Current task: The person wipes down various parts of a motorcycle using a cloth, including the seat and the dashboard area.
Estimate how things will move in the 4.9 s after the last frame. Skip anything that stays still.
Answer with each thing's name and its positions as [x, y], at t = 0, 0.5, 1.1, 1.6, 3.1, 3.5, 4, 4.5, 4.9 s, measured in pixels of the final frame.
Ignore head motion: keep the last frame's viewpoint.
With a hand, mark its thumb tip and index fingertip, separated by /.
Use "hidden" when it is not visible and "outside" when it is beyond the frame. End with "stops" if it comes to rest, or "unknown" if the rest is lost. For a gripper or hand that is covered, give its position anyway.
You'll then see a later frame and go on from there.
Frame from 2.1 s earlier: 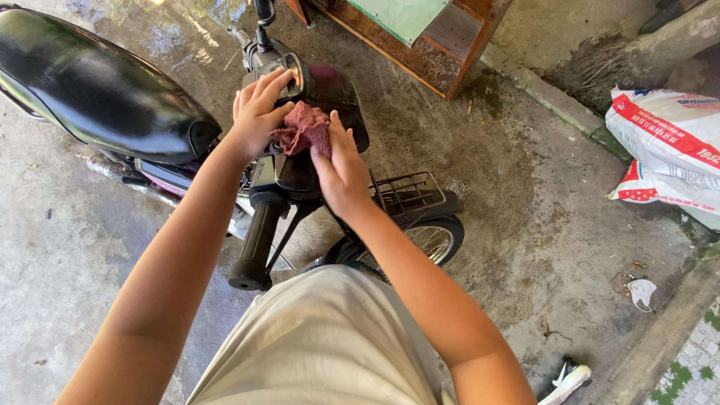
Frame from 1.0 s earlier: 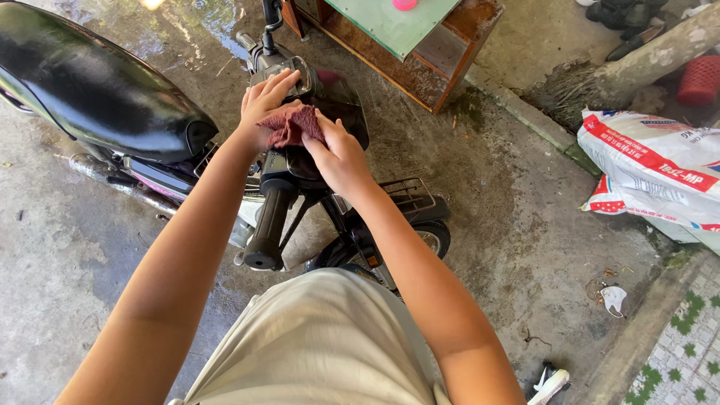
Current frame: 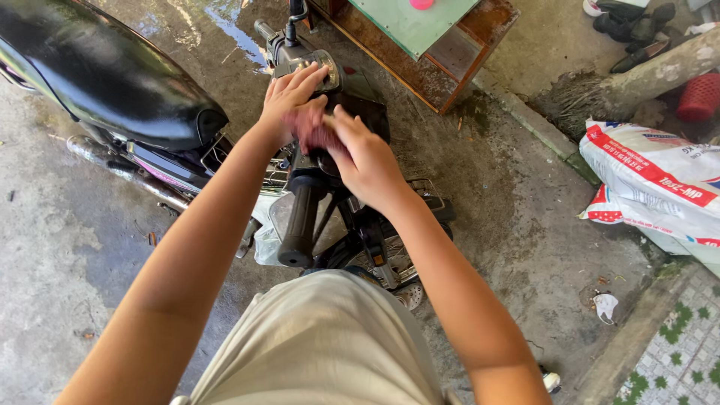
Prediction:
dark red cloth: [311, 127] [292, 160] [332, 134] [324, 121] [302, 97] [307, 85] [320, 70] [311, 70] [294, 80]
left hand: [322, 120]/[328, 89] [328, 104]/[328, 68] [321, 106]/[330, 73] [317, 104]/[326, 73] [294, 113]/[308, 79] [306, 112]/[309, 69] [320, 71]/[321, 45] [312, 61]/[311, 40] [294, 72]/[300, 65]
right hand: [331, 145]/[325, 116] [314, 156]/[301, 128] [355, 139]/[348, 114] [331, 123]/[321, 107] [316, 111]/[348, 81] [324, 121]/[347, 81] stops

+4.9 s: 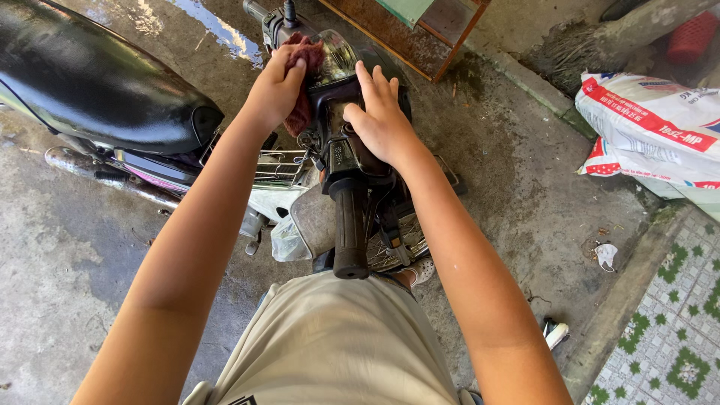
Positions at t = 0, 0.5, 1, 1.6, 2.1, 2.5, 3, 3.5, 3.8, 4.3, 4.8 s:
dark red cloth: [304, 70] [294, 65] [298, 76] [311, 169] [417, 274] [396, 341] outside outside outside outside outside
left hand: [304, 61]/[308, 53] [294, 54]/[288, 38] [299, 81]/[291, 54] [321, 189]/[318, 164] [419, 282]/[418, 257] [373, 351]/[370, 332] outside outside outside outside outside
right hand: [348, 111]/[363, 63] [349, 115]/[363, 63] [351, 115]/[365, 63] [384, 129]/[375, 99] [423, 250]/[398, 251] [402, 315]/[403, 311] outside outside outside outside outside

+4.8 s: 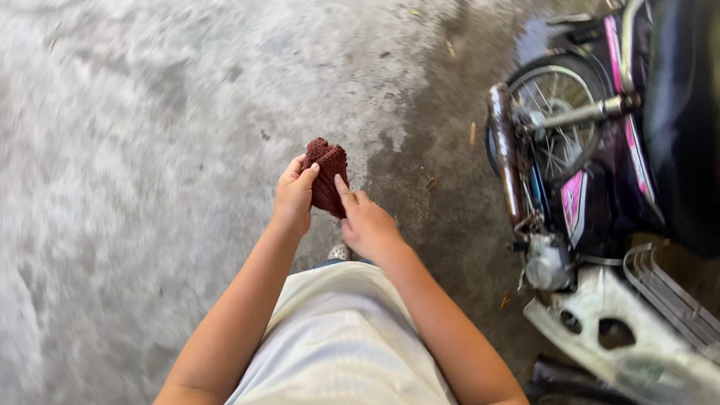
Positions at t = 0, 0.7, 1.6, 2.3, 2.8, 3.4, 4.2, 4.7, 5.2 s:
dark red cloth: [327, 175] [462, 153] [624, 182] [663, 98] [658, 234] [696, 137] [675, 207] [670, 154] [662, 214]
left hand: [315, 164]/[318, 153] [431, 149]/[435, 151] [606, 19]/[600, 33] [642, 101]/[657, 80] [626, 97]/[644, 78] [625, 94]/[642, 75] [620, 95]/[640, 76] stops
right hand: [349, 225]/[343, 180] [475, 143]/[483, 142] [620, 185]/[641, 192] [642, 112]/[677, 104] [645, 242]/[665, 247] [661, 137]/[687, 131] [656, 220]/[679, 216] [635, 159]/[666, 146] [648, 235]/[669, 226]

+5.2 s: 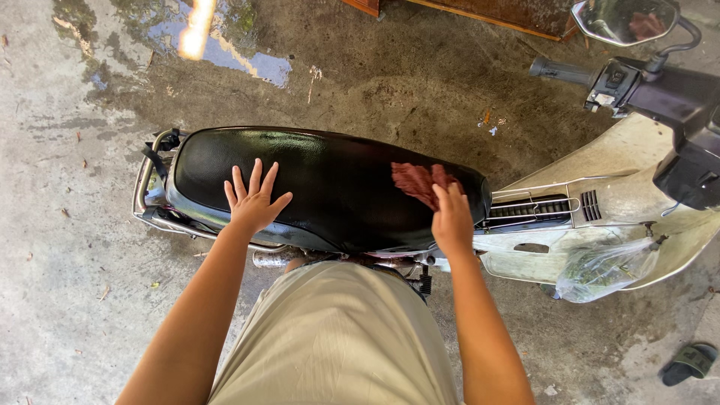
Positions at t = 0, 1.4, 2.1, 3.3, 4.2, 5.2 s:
dark red cloth: [423, 183] [416, 179] [399, 204] [396, 396] outside outside
left hand: [290, 197]/[275, 165] [288, 193]/[274, 161] [292, 182]/[277, 146] outside/[409, 389] outside outside
right hand: [440, 207]/[436, 184] [411, 207]/[412, 183] [391, 238]/[394, 213] outside outside outside

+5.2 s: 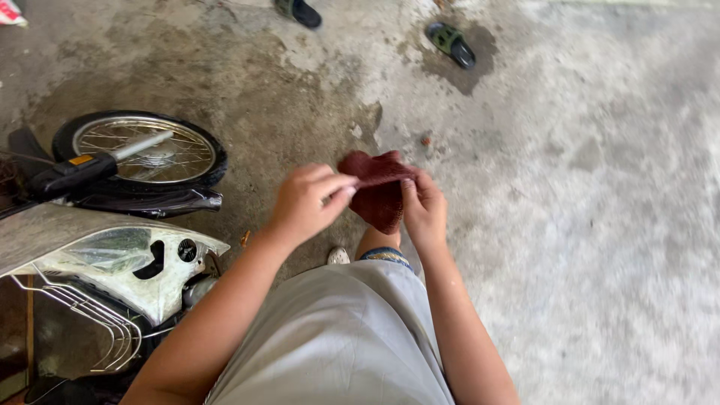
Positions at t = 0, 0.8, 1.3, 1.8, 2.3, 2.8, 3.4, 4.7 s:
dark red cloth: [378, 187] [325, 81] outside outside outside outside outside outside
left hand: [351, 193]/[353, 183] [310, 92]/[301, 93] outside outside outside outside outside outside/[2, 18]
right hand: [404, 179]/[398, 168] [341, 59]/[326, 61] outside outside outside outside outside outside

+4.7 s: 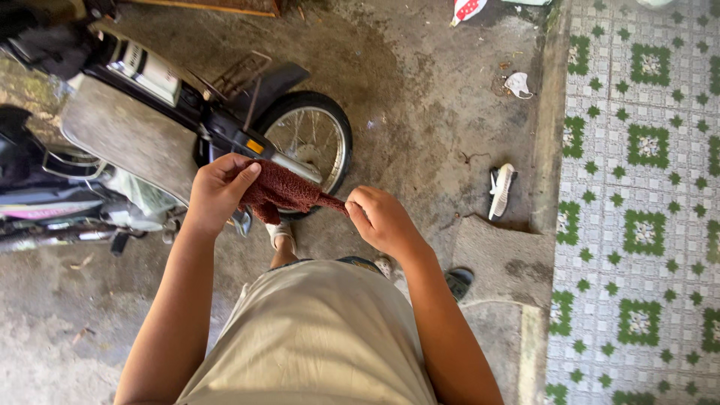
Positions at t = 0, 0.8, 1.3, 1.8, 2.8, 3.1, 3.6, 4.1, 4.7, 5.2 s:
dark red cloth: [281, 190] [232, 160] [227, 196] [194, 182] outside outside [170, 67] outside [158, 44] [52, 0]
left hand: [256, 166]/[258, 170] [223, 136]/[224, 141] [207, 172]/[211, 176] [198, 203]/[208, 187] outside outside outside outside outside outside
right hand: [347, 205]/[354, 208] [257, 198]/[271, 207] [276, 227]/[285, 236] [257, 175]/[230, 169] [43, 25]/outside [27, 18]/[29, 5] [181, 72]/[188, 41] outside [103, 17]/outside [66, 30]/outside

